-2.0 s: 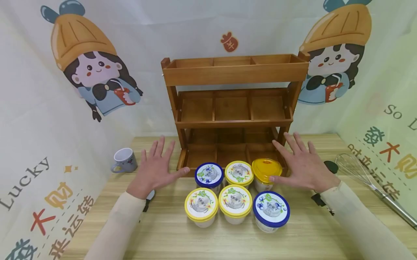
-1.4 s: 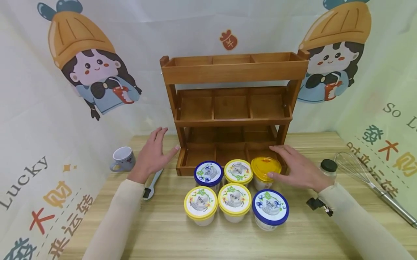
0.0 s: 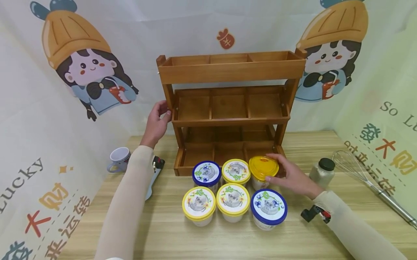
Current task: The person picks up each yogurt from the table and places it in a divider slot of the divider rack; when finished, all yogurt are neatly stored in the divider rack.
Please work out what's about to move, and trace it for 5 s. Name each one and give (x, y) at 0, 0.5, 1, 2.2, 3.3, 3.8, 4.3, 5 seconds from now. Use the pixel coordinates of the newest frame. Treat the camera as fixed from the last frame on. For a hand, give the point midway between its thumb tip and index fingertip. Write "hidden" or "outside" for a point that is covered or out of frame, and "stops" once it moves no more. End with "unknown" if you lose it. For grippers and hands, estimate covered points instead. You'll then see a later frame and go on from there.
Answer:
yogurt cup with solid yellow lid: (263, 170) (264, 168) (268, 154) (262, 148) (260, 145) stops
yellow-rimmed yogurt cup: (236, 173) (236, 173) (236, 173) (236, 173) (236, 173) (236, 173) (235, 173) (234, 164)
right hand: (257, 163) (259, 161) (262, 148) (257, 143) (250, 162) (237, 171) (233, 171) (234, 161)

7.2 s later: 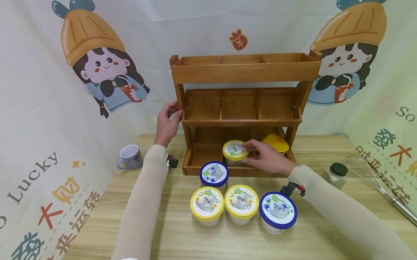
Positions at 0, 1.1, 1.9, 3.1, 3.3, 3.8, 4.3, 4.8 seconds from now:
blue-rimmed yogurt cup: (278, 212) (278, 212) (277, 213) (259, 156) (247, 148) (220, 143) (204, 143) (198, 148)
right hand: (235, 152) (253, 174) (271, 202) (255, 154) (242, 145) (219, 140) (204, 141) (197, 145)

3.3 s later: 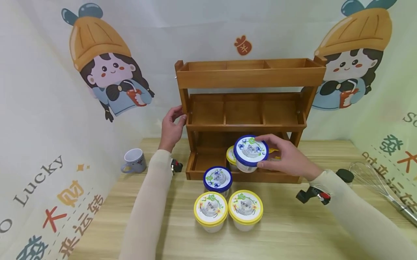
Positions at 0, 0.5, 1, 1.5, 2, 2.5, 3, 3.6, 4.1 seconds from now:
blue-rimmed yogurt cup: (251, 152) (224, 147) (208, 147) (202, 152) (203, 156) (206, 157) stops
right hand: (246, 150) (223, 145) (208, 145) (201, 149) (202, 154) (202, 149) (210, 149) (230, 163) (238, 173)

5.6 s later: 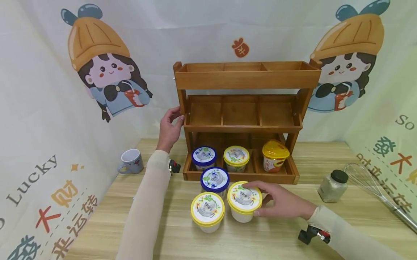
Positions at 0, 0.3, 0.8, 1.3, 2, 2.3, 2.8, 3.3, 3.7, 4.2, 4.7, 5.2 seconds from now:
yellow-rimmed yogurt cup: (244, 200) (245, 192) (250, 177) (258, 149) (274, 112) (281, 106) (280, 109) stops
right hand: (240, 194) (241, 186) (246, 173) (254, 148) (268, 110) (273, 107) (272, 113) (273, 115) (283, 120) (276, 137) (258, 150) (233, 164)

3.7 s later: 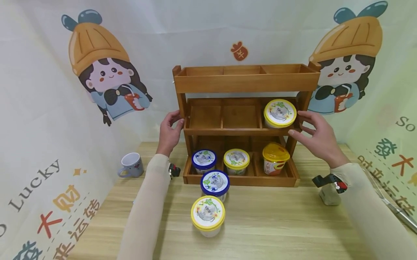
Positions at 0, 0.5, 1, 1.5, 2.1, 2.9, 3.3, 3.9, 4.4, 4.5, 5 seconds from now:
blue-rimmed yogurt cup: (215, 184) (215, 184) (215, 184) (215, 184) (215, 184) (213, 183) (213, 183) (217, 177) (223, 157) (224, 152) (236, 122)
right hand: (283, 123) (276, 140) (258, 152) (234, 166) (218, 181) (214, 181) (214, 181) (219, 173) (225, 156) (227, 152) (236, 125)

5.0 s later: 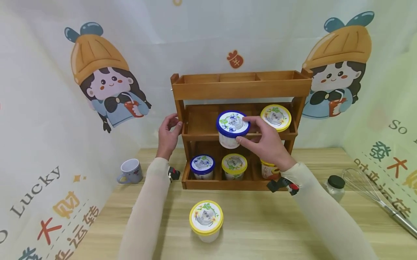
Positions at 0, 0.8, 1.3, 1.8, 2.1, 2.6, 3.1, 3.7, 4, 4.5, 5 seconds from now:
blue-rimmed yogurt cup: (233, 127) (233, 118) stops
yellow-rimmed yogurt cup: (207, 220) (207, 220) (207, 220) (207, 220) (207, 220) (207, 220) (205, 218) (205, 212) (203, 192) (199, 168) (201, 147)
right hand: (233, 129) (232, 122) (232, 128) (228, 146) (215, 167) (207, 201) (207, 209) (207, 204) (207, 187) (202, 166) (204, 147)

